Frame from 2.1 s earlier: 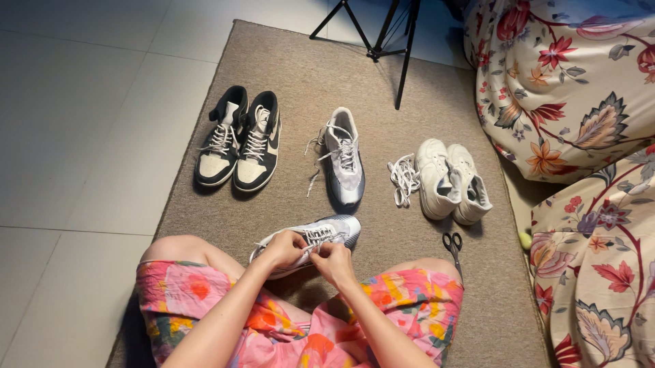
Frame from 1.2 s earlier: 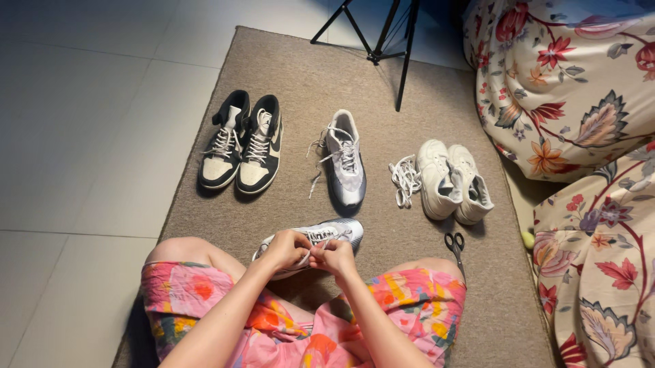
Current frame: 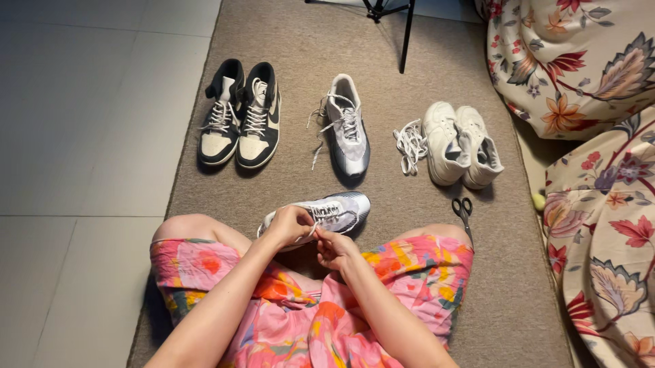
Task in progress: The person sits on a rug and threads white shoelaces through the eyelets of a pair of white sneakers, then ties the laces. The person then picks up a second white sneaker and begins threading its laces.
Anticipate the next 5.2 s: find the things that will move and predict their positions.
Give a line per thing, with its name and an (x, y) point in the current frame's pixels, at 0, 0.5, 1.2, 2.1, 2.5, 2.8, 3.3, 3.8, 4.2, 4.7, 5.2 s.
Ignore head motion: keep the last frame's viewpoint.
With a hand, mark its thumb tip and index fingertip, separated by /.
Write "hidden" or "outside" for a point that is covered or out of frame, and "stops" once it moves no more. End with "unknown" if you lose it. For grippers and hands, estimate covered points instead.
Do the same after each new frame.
white and gray running sneaker: (318, 216) (319, 215) (318, 216) (318, 217) (320, 219) (319, 218) (319, 218) (317, 222) (311, 219) (311, 225) (310, 229)
left hand: (309, 228)/(310, 223) (316, 233)/(313, 227) (310, 228)/(311, 226) (304, 228)/(304, 227) (311, 233)/(311, 227) (312, 230)/(314, 222) (313, 229)/(311, 225) (306, 230)/(300, 222) (282, 194)/(282, 199) (192, 190)/(206, 195) (227, 193)/(231, 193)
right hand: (318, 227)/(318, 233) (320, 230)/(318, 233) (319, 232)/(319, 234) (318, 234)/(318, 235) (318, 234)/(318, 234) (319, 233)/(323, 231) (316, 229)/(320, 222) (315, 238)/(317, 224) (312, 222)/(321, 211) (318, 240)/(322, 222) (340, 236)/(352, 208)

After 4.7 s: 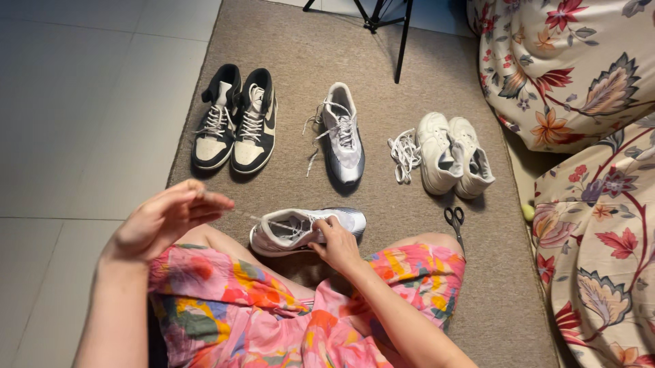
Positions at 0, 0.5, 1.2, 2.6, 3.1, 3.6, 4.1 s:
white and gray running sneaker: (306, 229) (304, 233) (306, 238) (311, 163) (308, 136) stops
white and gray running sneaker: (343, 136) (343, 136) (343, 136) (343, 136) (349, 106) (339, 120) (338, 124)
left hand: (188, 191)/(203, 196) (223, 195)/(226, 195) (305, 219)/(306, 231) (280, 243)/(279, 226) (304, 173)/(284, 166) (301, 180)/(281, 166) (303, 179)/(284, 169)
right hand: (312, 243)/(317, 225) (334, 239)/(346, 212) (352, 231)/(354, 231) (317, 201)/(314, 207) (354, 169)/(373, 180) (342, 184)/(340, 196) (343, 184)/(345, 196)

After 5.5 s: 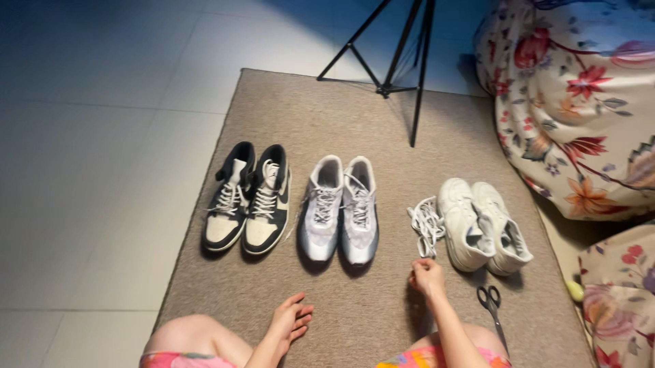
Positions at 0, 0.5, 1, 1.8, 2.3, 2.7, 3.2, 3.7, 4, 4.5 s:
unlaced white sneaker: (463, 224) (464, 219) (449, 281) (303, 312) (305, 305) (304, 304) (304, 310) outside stops
white shoelace: (426, 227) (426, 227) (426, 227) (426, 227) (426, 227) (424, 223) (454, 227) outside (463, 352) (379, 325)
left hand: (302, 305)/(304, 293) (293, 310)/(296, 301) (344, 342)/(323, 294) (278, 296)/(280, 295) (268, 290)/(270, 284) (266, 293)/(266, 285) (279, 308)/(277, 303) (335, 309)/(357, 321) (307, 261)/(328, 264) (246, 238)/(246, 226)
right hand: (414, 261)/(414, 262) (458, 254)/(460, 244) (425, 246)/(423, 238) (394, 255)/(394, 250) (420, 252)/(423, 247) (417, 254)/(416, 245) (471, 188)/(461, 180) (406, 258)/(378, 249) (354, 317)/(348, 300) (410, 307)/(409, 313)

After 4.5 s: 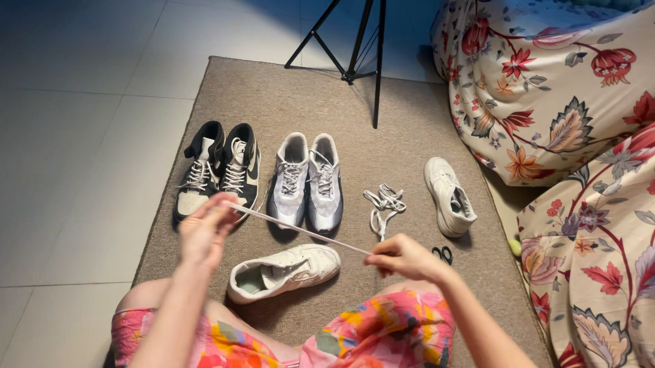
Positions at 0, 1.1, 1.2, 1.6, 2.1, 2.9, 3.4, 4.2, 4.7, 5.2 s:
white shoelace: (325, 238) (207, 239) (208, 240) (269, 255) (246, 261) (319, 240) (327, 231) (328, 247) (308, 243) (311, 244)
left hand: (223, 207)/(223, 197) (79, 219)/(73, 216) (79, 217)/(73, 214) (210, 210)/(203, 187) (338, 242)/(339, 231) (322, 235)/(325, 217) (292, 233)/(294, 227) (294, 213)/(292, 190) (309, 223)/(316, 215) (318, 226)/(314, 207)
right hand: (368, 260)/(368, 267) (437, 238)/(436, 241) (429, 238)/(429, 242) (367, 236)/(360, 232) (343, 245)/(336, 232) (344, 241)/(345, 240) (382, 236)/(382, 241) (357, 222)/(355, 218) (330, 219)/(321, 221) (333, 216)/(327, 211)

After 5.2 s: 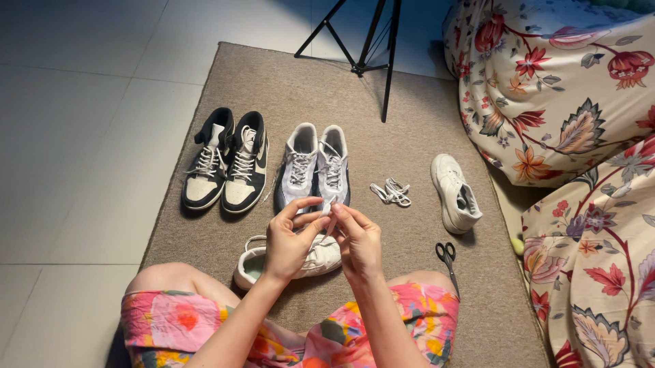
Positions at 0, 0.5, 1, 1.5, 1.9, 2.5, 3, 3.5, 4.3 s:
white shoelace: (325, 233) (327, 246) (328, 239) (326, 224) (291, 196) (209, 190) (183, 205) (238, 236) (217, 244)
left hand: (323, 220)/(320, 202) (324, 221)/(321, 217) (326, 213)/(326, 199) (304, 146)/(312, 145) (195, 115)/(197, 115) (18, 106)/(22, 112) outside (93, 238)/(100, 236) (21, 270)/(15, 266)
right hand: (338, 211)/(332, 207) (329, 213)/(322, 211) (336, 200)/(329, 201) (327, 190)/(313, 189) (331, 225)/(324, 235) (356, 244)/(352, 254) (370, 229)/(368, 236) (371, 205)/(372, 197) (382, 219)/(391, 198)

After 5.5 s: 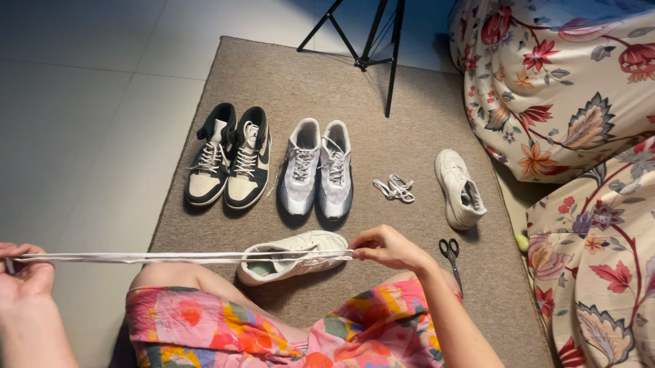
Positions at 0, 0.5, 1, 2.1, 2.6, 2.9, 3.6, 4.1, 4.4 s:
white shoelace: (189, 258) (191, 250) (181, 252) (262, 220) (217, 243) (206, 243) (201, 239) (212, 234) (208, 234)
right hand: (356, 256)/(350, 251) (369, 244)/(362, 239) (362, 238)/(356, 233) (418, 230)/(411, 228) (396, 229)/(394, 231) (389, 235)/(389, 237) (378, 237)/(370, 224) (391, 215)/(390, 207) (383, 219)/(383, 213)

